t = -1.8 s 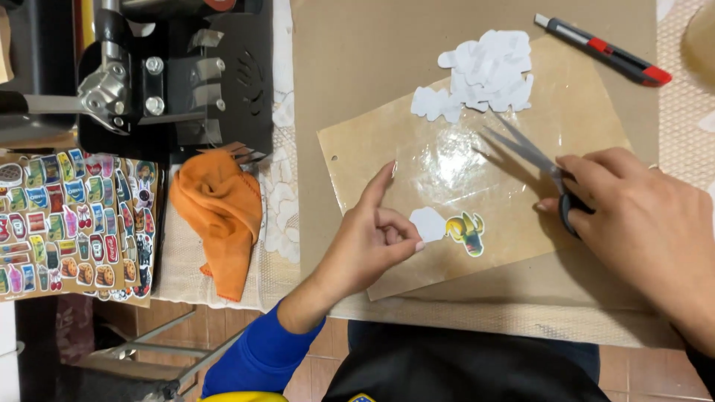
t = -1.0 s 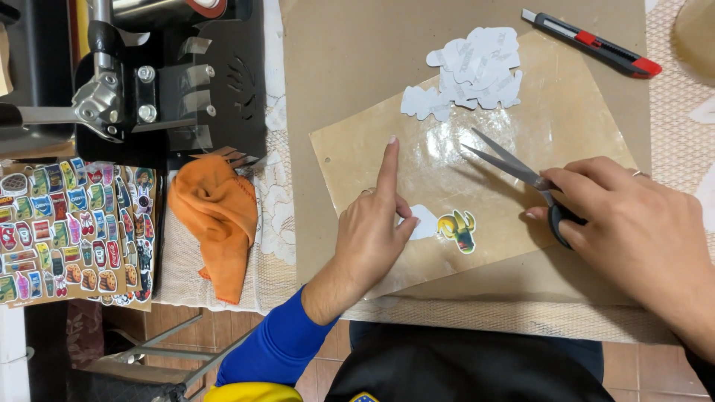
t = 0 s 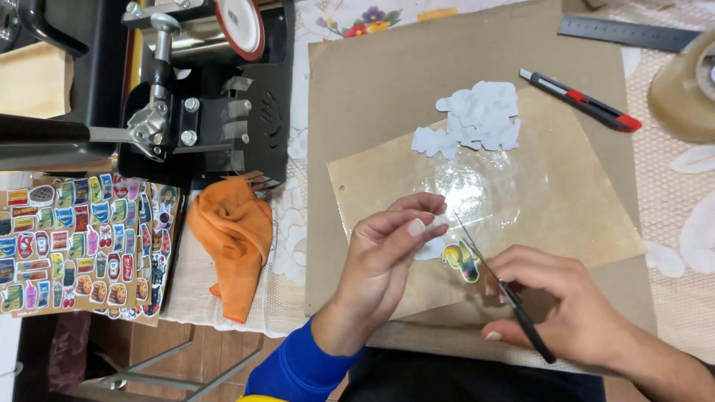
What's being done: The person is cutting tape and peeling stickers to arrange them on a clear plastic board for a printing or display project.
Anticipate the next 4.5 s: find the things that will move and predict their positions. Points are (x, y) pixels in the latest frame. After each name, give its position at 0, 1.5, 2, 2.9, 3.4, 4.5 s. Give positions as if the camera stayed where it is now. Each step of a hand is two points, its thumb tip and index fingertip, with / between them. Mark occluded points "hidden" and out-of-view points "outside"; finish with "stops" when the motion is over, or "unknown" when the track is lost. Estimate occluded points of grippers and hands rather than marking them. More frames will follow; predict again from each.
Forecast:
black-handled scissors: (503, 288) (552, 201) (564, 187) (506, 272) (508, 262) (530, 200)
small piece of clear tape: (449, 214) (474, 212) (475, 209) (478, 204) (474, 201) (359, 134)
left hand: (421, 228)/(429, 219) (438, 232)/(459, 224) (424, 216)/(400, 167) (461, 216)/(466, 209) (463, 211)/(466, 207) (417, 200)/(355, 138)
right hand: (480, 336)/(487, 297) (493, 238)/(531, 232) (492, 226)/(529, 231) (472, 309)/(492, 274) (472, 295)/(494, 268) (535, 238)/(544, 205)

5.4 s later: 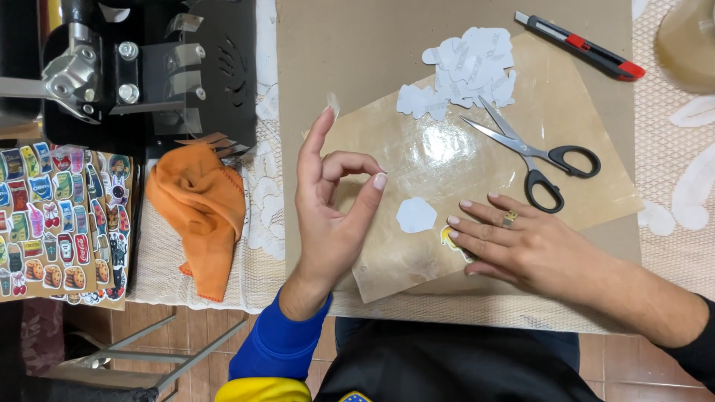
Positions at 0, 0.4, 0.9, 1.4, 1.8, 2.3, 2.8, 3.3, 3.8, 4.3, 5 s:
black-handled scissors: (527, 153) (527, 153) (527, 153) (527, 153) (527, 153) (527, 153) (527, 153) (566, 175) (597, 158) stops
yellow and green cartoon sticker: (454, 240) (455, 275) (478, 189) (480, 187) (477, 183) (444, 196) (496, 79) hidden hidden hidden hidden
small piece of clear tape: (332, 104) (380, 135) (428, 148) (418, 143) (399, 140) (384, 109) (409, 176) (408, 152) (549, 107) (620, 85) (559, 157)
left hand: (382, 175)/(327, 114) (427, 218)/(378, 135) (431, 237)/(426, 148) (431, 226)/(414, 140) (445, 235)/(390, 144) (451, 197)/(377, 115) (413, 234)/(409, 180) (403, 214)/(406, 161) (476, 195)/(534, 124) (531, 138)/(537, 29) (541, 176)/(548, 200)
right hand: (468, 278)/(450, 235) (483, 300)/(459, 280) (512, 181)/(483, 173) (509, 185)/(481, 176) (496, 187)/(478, 172) (470, 187)/(452, 186) (480, 107)/(498, 58) (580, 189)/(567, 154) (579, 104)/(556, 92) (614, 95)/(623, 104) (590, 166)/(560, 164)

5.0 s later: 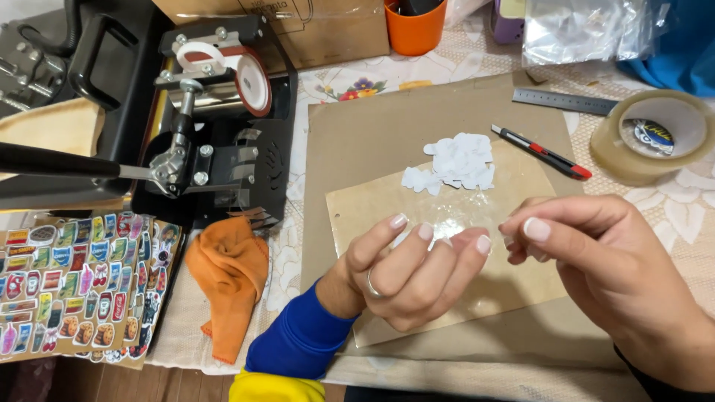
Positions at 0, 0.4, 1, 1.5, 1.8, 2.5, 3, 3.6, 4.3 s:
small piece of clear tape: (506, 227) (532, 178) (491, 191) (506, 237) (505, 229) (501, 226) (488, 226) (484, 224) (494, 214)
left hand: (480, 233)/(480, 245) (477, 244)/(483, 248) (488, 247)/(494, 261) (487, 254)/(497, 242) (494, 237)/(483, 179) (486, 230)/(491, 229) (476, 227)/(478, 230) (477, 225)/(464, 237) (478, 216)/(480, 200)
right hand: (527, 232)/(509, 232) (531, 209)/(525, 206) (516, 248)/(494, 200) (514, 244)/(512, 239) (510, 248)/(509, 233) (509, 232)/(514, 220) (501, 233)/(493, 222) (520, 233)/(495, 222) (500, 221)/(504, 204)

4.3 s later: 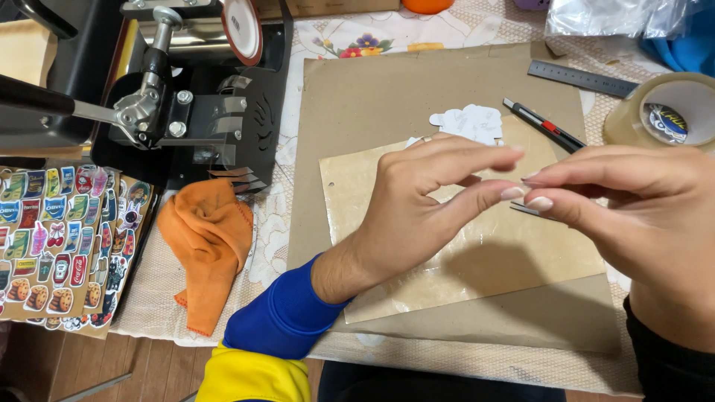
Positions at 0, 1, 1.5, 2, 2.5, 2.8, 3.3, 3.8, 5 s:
black-handled scissors: (525, 209) (587, 228) (539, 282) (530, 275) (566, 268) outside outside outside (695, 167)
glossy tan sheet: (464, 232) (464, 232) (464, 232) (464, 232) (464, 232) (464, 232) (464, 232) (474, 213) (462, 213)
small piece of clear tape: (525, 188) (526, 197) (546, 210) (537, 206) (541, 200) (498, 217) hidden hidden hidden
left hand: (513, 187)/(516, 169) (512, 197)/(514, 187) (526, 218)/(525, 204) (525, 213)/(521, 201) (522, 205)/(521, 199) (487, 223)/(496, 219) (620, 204)/(613, 210) (611, 195)/(615, 192) (596, 176)/(631, 156)
right hand: (527, 196)/(533, 178) (620, 255)/(603, 219) (491, 319)/(516, 292) (480, 292)/(509, 281) (508, 276)/(539, 276) (644, 195)/(673, 209) (714, 146)/outside (676, 160)/(706, 172) (641, 177)/(649, 175)

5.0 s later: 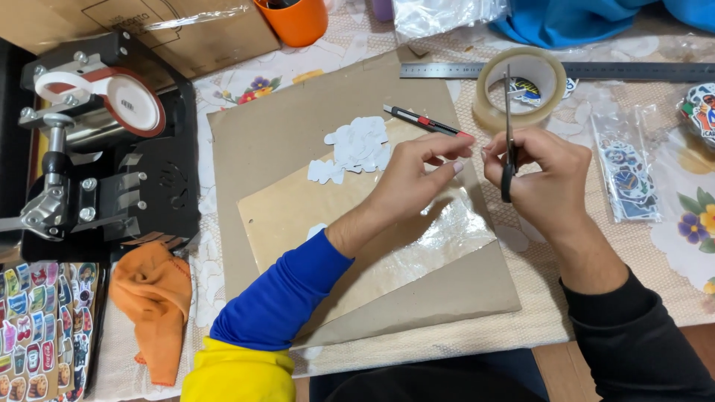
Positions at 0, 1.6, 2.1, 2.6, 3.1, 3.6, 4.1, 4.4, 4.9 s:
black-handled scissors: (509, 140) (500, 150) (516, 161) (531, 172) stops
glossy tan sheet: (366, 223) (366, 223) (347, 222) (335, 225) stops
pile of white-backed stickers: (357, 146) (357, 146) (357, 146) (357, 146) (350, 150) (344, 166) (348, 169) (345, 171) (353, 177)
left hand: (456, 161)/(475, 138) (263, 267)/(253, 245) (307, 263)/(304, 232) (316, 248)/(303, 197) (321, 195)/(310, 154) (333, 195)/(315, 148) (341, 202)/(334, 163) (336, 201)/(309, 150) (337, 203)/(308, 152)
right hand: (489, 153)/(490, 152) (492, 175)/(490, 153) unknown

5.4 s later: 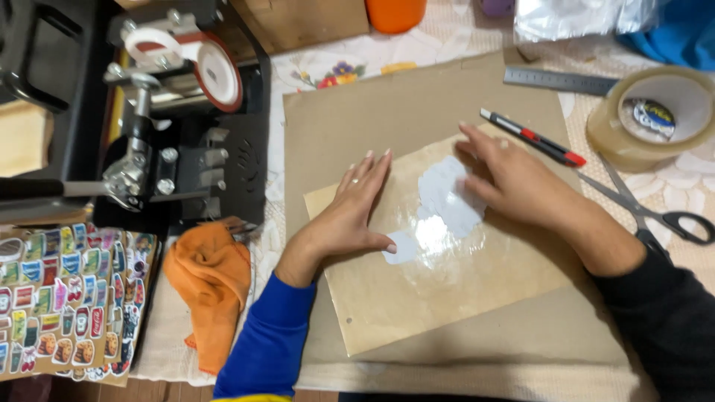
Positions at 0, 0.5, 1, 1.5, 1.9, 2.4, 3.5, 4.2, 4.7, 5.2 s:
glossy tan sheet: (441, 237) (441, 237) (433, 267) (444, 328) (513, 250) (536, 179) (431, 288) (416, 270) (420, 248) (428, 231)
white hexagonal sticker: (400, 248) (423, 228) (421, 245) (422, 294) hidden hidden (516, 184) (486, 165) (449, 244) (463, 237)
pile of white-backed stickers: (449, 197) (440, 205) (450, 222) (447, 273) hidden hidden (509, 248) (429, 290) stops
left hand: (401, 257)/(392, 157) (427, 248)/(409, 157) (366, 400)/(365, 303) (338, 366)/(351, 346) (431, 151)/(468, 112) unknown
right hand: (465, 191)/(462, 127) (445, 256)/(463, 168) (526, 263)/(550, 188) (466, 227)/(435, 201) (491, 211)/(459, 205) (574, 157)/(494, 151) (577, 194)/(489, 180) (490, 172)/(493, 114) (463, 239)/(466, 213) (493, 204)/(494, 169)

